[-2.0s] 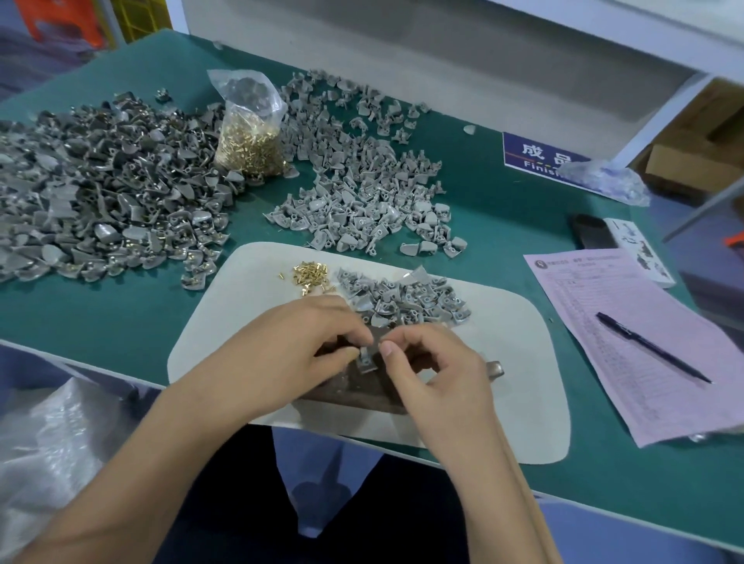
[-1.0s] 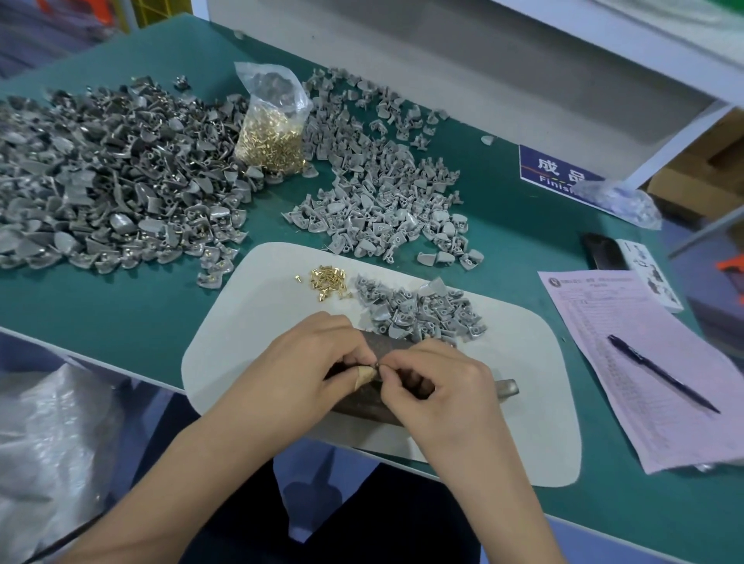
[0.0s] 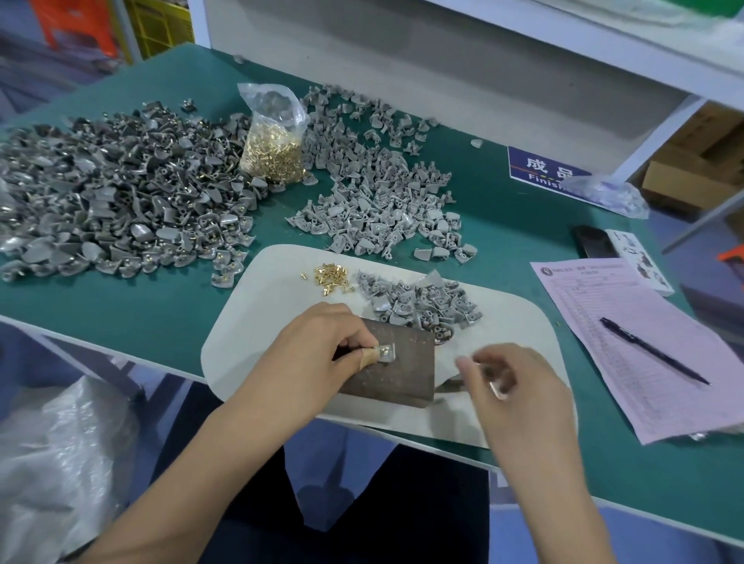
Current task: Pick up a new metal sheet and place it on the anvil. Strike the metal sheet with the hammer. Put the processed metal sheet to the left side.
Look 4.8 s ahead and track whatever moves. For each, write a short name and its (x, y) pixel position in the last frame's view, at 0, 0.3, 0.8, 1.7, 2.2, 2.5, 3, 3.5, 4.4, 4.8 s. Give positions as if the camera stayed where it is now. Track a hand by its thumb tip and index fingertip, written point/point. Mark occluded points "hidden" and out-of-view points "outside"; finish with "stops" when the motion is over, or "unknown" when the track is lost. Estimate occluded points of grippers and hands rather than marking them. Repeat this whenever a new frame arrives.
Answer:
hammer with wooden handle: (479, 379) (492, 359) (432, 314) (417, 332) (425, 335) (480, 336) (467, 375) (484, 367) stops
small grey metal piece: (386, 352) (386, 352) (386, 351) (385, 354) (386, 354) (387, 354) (387, 348) (256, 308) (218, 285) (213, 286)
left hand: (379, 356)/(376, 357) (378, 355)/(374, 356) (376, 352)/(372, 354) (375, 350)/(377, 347) (379, 352)/(379, 349) (378, 353)/(381, 349) (374, 353)/(380, 350) (235, 317)/(250, 315) (200, 300)/(202, 294) (292, 283)/(298, 271)
right hand: (458, 360)/(469, 358) (507, 386)/(506, 399) (447, 352)/(436, 322) (444, 355)/(431, 330) (454, 367)/(441, 333) (505, 369)/(498, 337) (459, 361)/(460, 349) (261, 301)/(258, 307) (265, 240)/(258, 243) (372, 284)/(365, 284)

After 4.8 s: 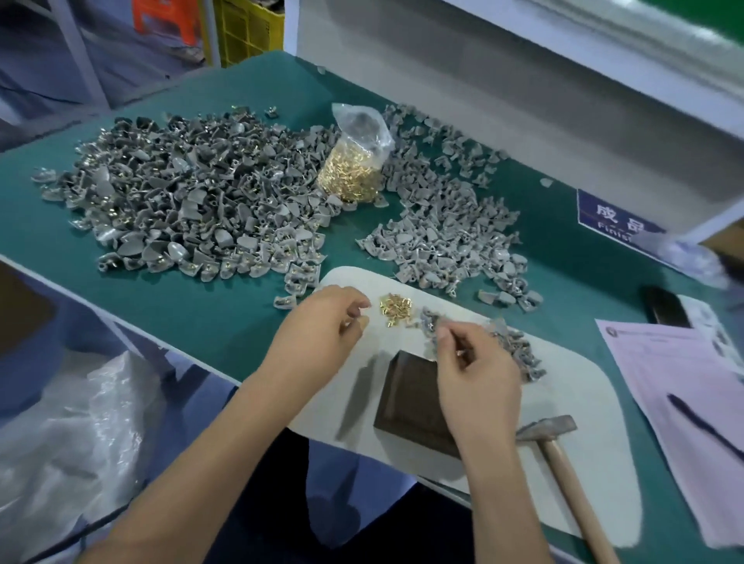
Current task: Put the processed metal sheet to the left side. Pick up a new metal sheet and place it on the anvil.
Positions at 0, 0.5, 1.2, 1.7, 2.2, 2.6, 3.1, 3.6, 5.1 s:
small grey metal piece: hidden hidden hidden (445, 359) (473, 365) (442, 404) (437, 420) hidden (427, 398)
left hand: (364, 312)/(371, 299) (427, 307)/(427, 316) (457, 350)/(421, 344) (444, 358)/(427, 353) (473, 346)/(474, 355) (438, 387)/(440, 393) (442, 388)/(428, 389) (450, 412)/(427, 403) (425, 396)/(431, 391)
right hand: (447, 328)/(438, 326) (474, 324)/(472, 313) (524, 334)/(517, 335) (515, 330)/(513, 327) (504, 327)/(499, 329) (492, 327)/(489, 328) (482, 325)/(477, 324) (473, 326)/(469, 326) (439, 396)/(434, 398)

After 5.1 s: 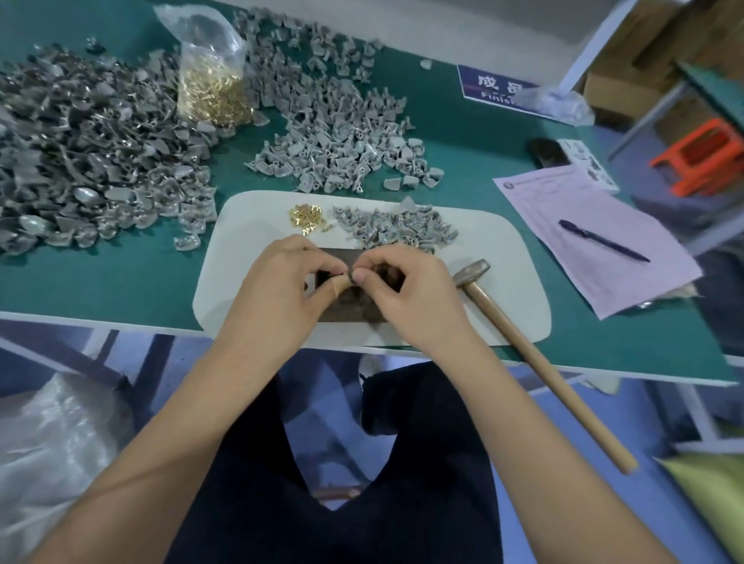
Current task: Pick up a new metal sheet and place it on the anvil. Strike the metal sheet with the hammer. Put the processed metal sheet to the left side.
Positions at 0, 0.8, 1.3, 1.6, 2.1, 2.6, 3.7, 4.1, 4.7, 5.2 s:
hammer with wooden handle: (468, 277) (468, 277) (468, 277) (468, 277) (483, 246) (401, 232) (399, 249) (461, 245) (498, 269) (486, 275)
small grey metal piece: (350, 278) (348, 277) (348, 276) (354, 277) (367, 280) (367, 279) (365, 279) (366, 279) (371, 273) (232, 252)
left hand: (348, 277)/(351, 271) (342, 272)/(343, 268) (347, 275)/(351, 274) (345, 272)/(343, 270) (359, 276)/(356, 273) (361, 269)/(358, 272) (357, 275)/(355, 271) (356, 274)/(353, 272) (361, 271)/(361, 268) (228, 261)/(227, 258)
right hand: (360, 273)/(356, 276) (356, 269)/(347, 276) (354, 263)/(348, 262) (362, 271)/(358, 263) (495, 271)/(489, 289) (417, 256)/(406, 240) (415, 271)/(406, 253) (477, 277)/(467, 255) (436, 279)/(440, 258) (237, 248)/(233, 243)

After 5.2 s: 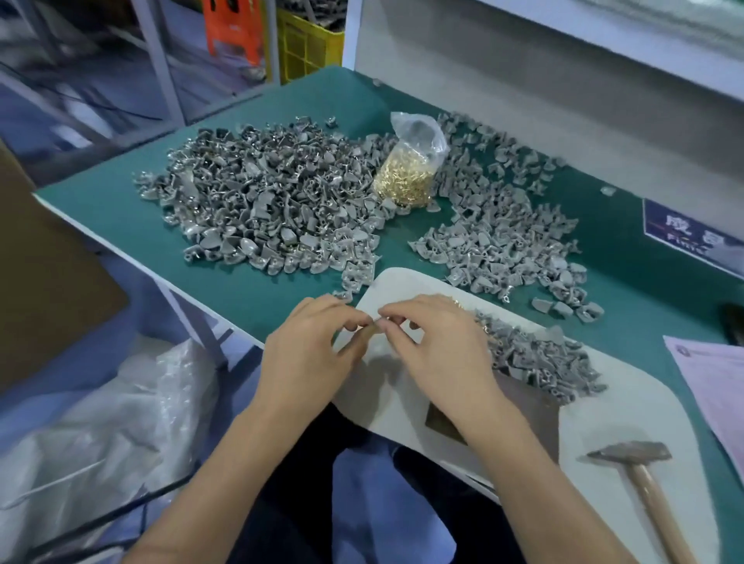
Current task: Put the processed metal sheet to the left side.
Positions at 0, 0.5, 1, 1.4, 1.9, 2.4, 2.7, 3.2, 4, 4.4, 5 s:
small grey metal piece: (377, 324) (337, 289) (347, 298) stops
left hand: (370, 331)/(371, 328) (333, 304)/(331, 297) (353, 300)/(355, 298) (421, 319)/(415, 309) (446, 316)/(438, 314) (434, 322)/(431, 308) (427, 321)/(429, 314) (434, 310)/(430, 308) (474, 343)/(480, 337) (519, 326)/(500, 342) (560, 342)/(530, 389)
right hand: (382, 323)/(380, 316) (344, 296)/(341, 294) (382, 262)/(374, 273) (543, 321)/(504, 331) (572, 357)/(527, 363) (567, 361)/(525, 366) (547, 359)/(508, 370) (540, 358)/(506, 365) (564, 366)/(555, 367) (586, 395)/(585, 394) (596, 422)/(585, 419)

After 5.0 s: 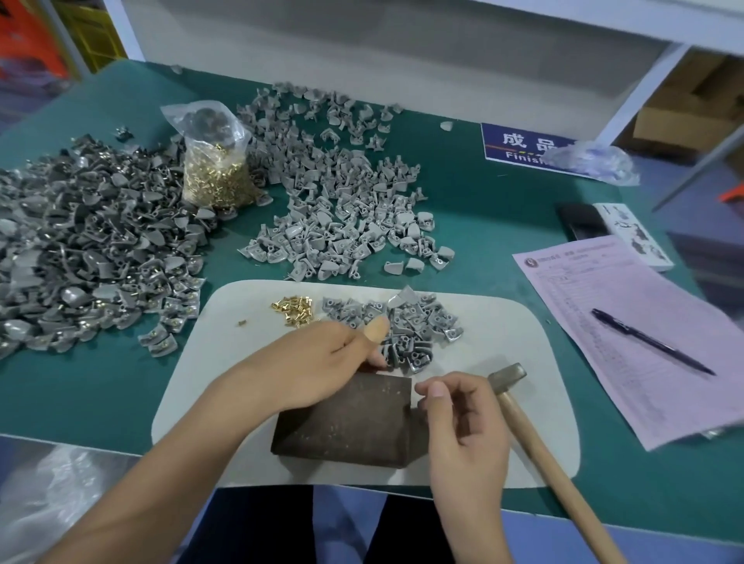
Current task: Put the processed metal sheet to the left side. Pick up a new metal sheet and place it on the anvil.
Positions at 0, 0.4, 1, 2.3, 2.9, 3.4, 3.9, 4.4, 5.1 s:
small grey metal piece: hidden hidden (430, 338) (339, 381) (318, 382) (341, 408) (333, 410) (323, 407) (324, 406)
left hand: (384, 318)/(387, 368) (427, 374)/(419, 345) (423, 343)/(447, 325) (328, 374)/(347, 360) (323, 389)/(335, 365) (331, 412)/(335, 390) (323, 411)/(324, 403) stops
right hand: (440, 384)/(434, 383) (458, 395)/(449, 395) (455, 394)/(445, 395) (423, 405)/(418, 410) (411, 404)/(407, 397) (368, 408)/(359, 394) (340, 404)/(338, 401) (330, 407)/(320, 406) (332, 406)/(318, 403)

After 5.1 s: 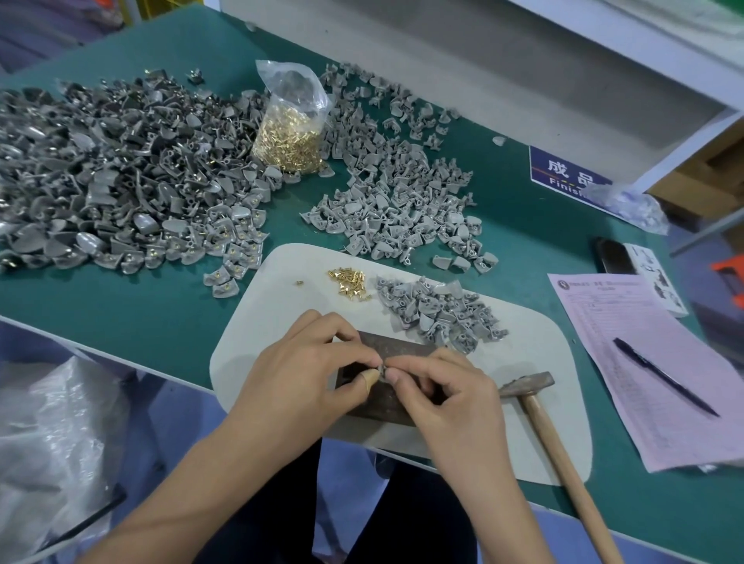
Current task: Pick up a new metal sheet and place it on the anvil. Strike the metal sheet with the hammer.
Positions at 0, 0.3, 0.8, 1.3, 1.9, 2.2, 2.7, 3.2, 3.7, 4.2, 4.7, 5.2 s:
hammer with wooden handle: (525, 387) (525, 387) (525, 387) (525, 387) (525, 387) (525, 387) (525, 387) (529, 387) (445, 346) (465, 337) (475, 342) (519, 390)
small grey metal piece: (382, 372) (383, 372) (382, 371) (382, 374) (384, 373) (384, 371) (385, 373) (397, 371) stops
right hand: (388, 374)/(382, 367) (387, 376)/(383, 367) (387, 372)/(387, 370) (395, 373)/(400, 383) (392, 373)/(391, 383) (393, 371)/(391, 382) (391, 374)/(389, 375) (544, 416)/(547, 410) (469, 379)/(457, 365) (473, 374)/(460, 348) (493, 376)/(483, 350) (519, 404)/(516, 392)

